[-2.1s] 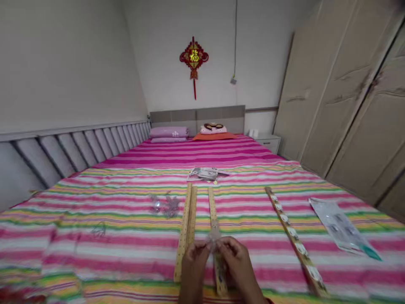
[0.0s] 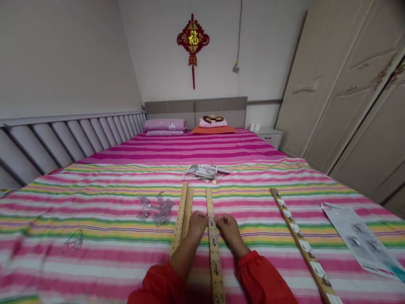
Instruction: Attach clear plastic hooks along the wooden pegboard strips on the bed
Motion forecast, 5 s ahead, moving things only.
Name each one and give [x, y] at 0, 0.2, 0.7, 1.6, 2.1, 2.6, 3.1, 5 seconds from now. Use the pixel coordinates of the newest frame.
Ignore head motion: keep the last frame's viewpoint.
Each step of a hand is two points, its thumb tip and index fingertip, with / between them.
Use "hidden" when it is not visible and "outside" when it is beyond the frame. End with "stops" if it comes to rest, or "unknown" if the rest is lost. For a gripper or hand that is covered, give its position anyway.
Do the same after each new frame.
clear plastic adhesive hook: hidden hidden hidden [158, 223] [158, 226] [163, 231] [185, 236] [210, 207]

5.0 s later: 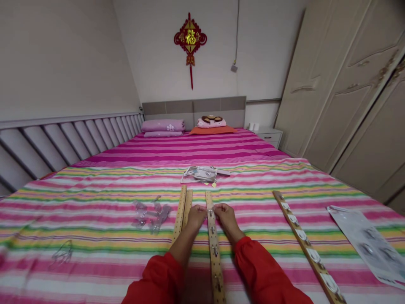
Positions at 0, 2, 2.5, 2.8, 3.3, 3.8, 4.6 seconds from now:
clear plastic adhesive hook: hidden [152, 227] [133, 237] [149, 238] [193, 232] [209, 207] [209, 198]
left hand: [209, 211]/[206, 213] [157, 226]/[155, 229] [136, 237]/[136, 240] [150, 241]/[147, 242] [192, 227]/[188, 229] [208, 203]/[205, 205] [206, 199]/[206, 200]
right hand: [213, 207]/[215, 208] [216, 210]/[216, 205] [217, 213]/[219, 208] [220, 218]/[221, 220] [205, 227]/[206, 231] [212, 205]/[214, 209] [212, 198]/[215, 201]

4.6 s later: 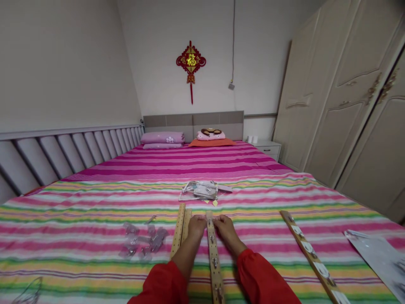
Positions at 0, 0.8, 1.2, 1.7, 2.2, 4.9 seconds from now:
wooden pegboard strip with clear hooks: [214, 257] [214, 257] [214, 257] [214, 257] [214, 257] [314, 290]
left hand: [207, 220]/[207, 221] [207, 223]/[210, 216] [208, 223]/[212, 215] [216, 218]/[216, 213] [204, 257]/[206, 247] unknown
right hand: [214, 219]/[218, 224] [214, 221]/[212, 217] [212, 220]/[207, 214] [213, 223]/[211, 220] [228, 253]/[230, 264] outside

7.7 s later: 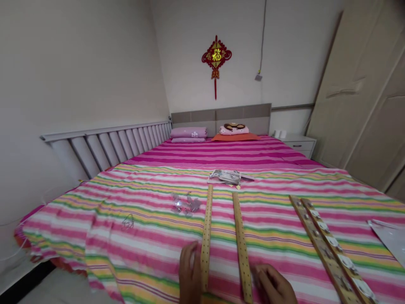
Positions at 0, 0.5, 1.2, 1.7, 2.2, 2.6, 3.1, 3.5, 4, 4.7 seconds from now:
clear plastic adhesive hook: hidden [190, 209] [189, 218] [219, 246] [246, 268] [250, 275] stops
left hand: [196, 253]/[196, 244] [191, 210]/[191, 209] [194, 219]/[192, 222] [220, 252]/[216, 257] [242, 273]/[241, 282] [245, 270]/[242, 271] [243, 269]/[241, 273] [243, 273]/[241, 268] [243, 277]/[245, 263] [209, 232]/[211, 227]

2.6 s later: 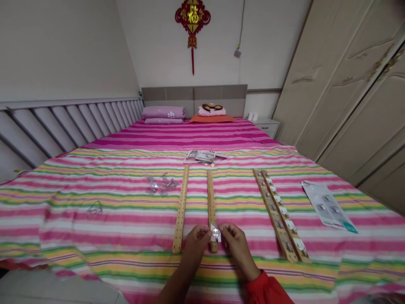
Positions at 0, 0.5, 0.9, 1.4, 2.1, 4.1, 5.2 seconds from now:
clear plastic adhesive hook: hidden hidden hidden hidden hidden [209, 227] [213, 215]
left hand: [212, 230]/[210, 232] [211, 230]/[209, 233] [211, 232]/[210, 229] [211, 236]/[213, 225] [182, 207]/[184, 202] [210, 224]/[206, 230] [209, 212]/[209, 213]

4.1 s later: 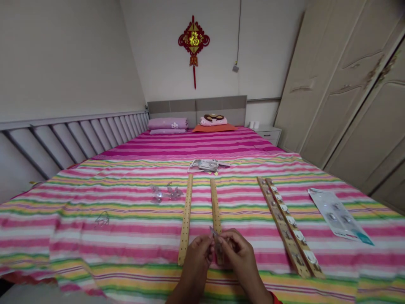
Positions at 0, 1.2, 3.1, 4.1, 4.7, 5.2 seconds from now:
clear plastic adhesive hook: [215, 237] [218, 225] [219, 227] [219, 227] [219, 227] hidden
clear plastic adhesive hook: hidden hidden hidden [175, 191] [172, 205] [198, 220]
left hand: [216, 233]/[212, 241] [214, 221]/[214, 223] [210, 221]/[212, 219] [176, 196]/[178, 196] [170, 203]/[169, 203] [198, 217]/[195, 217]
right hand: [219, 236]/[219, 240] [221, 220]/[225, 227] [221, 211]/[226, 223] [222, 212]/[227, 225] [222, 213]/[227, 225] [211, 228]/[215, 224]

